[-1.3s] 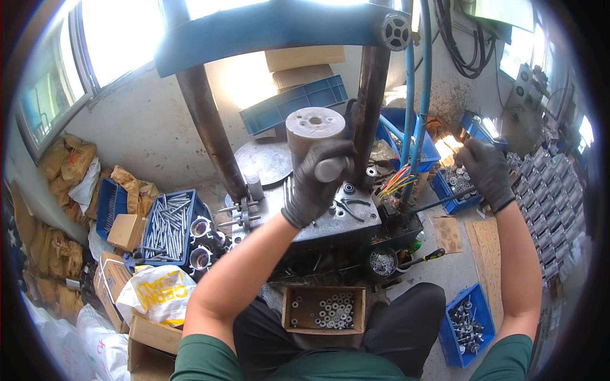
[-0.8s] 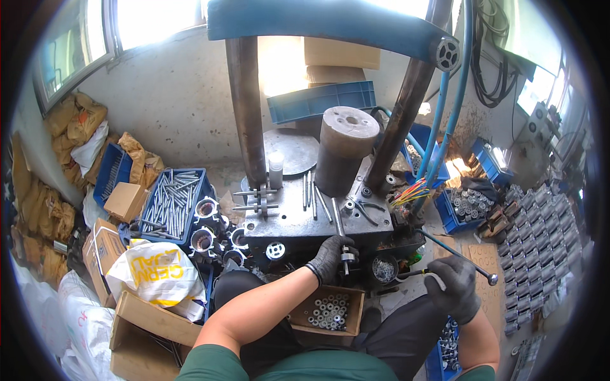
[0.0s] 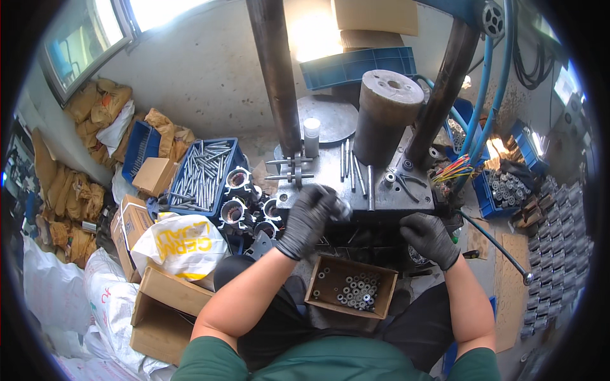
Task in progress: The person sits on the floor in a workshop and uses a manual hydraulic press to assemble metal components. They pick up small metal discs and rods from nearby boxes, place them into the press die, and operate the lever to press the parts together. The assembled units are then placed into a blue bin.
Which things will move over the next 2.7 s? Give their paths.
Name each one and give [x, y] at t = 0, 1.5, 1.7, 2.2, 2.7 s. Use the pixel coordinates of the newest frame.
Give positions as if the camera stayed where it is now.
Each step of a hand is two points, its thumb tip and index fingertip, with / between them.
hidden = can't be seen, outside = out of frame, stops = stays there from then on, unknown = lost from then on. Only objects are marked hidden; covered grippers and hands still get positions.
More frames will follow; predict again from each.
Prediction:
metal rod with fitted disc: [340, 210] hidden hidden hidden [295, 148]
left hand: [334, 195]/[335, 193] [291, 159]/[301, 155] [290, 159]/[294, 154] [306, 169]/[321, 155] [352, 205]/[345, 197]
right hand: [404, 231]/[404, 222] [393, 188]/[387, 177] [390, 186]/[385, 178] [393, 179]/[394, 170] [411, 189]/[409, 183]

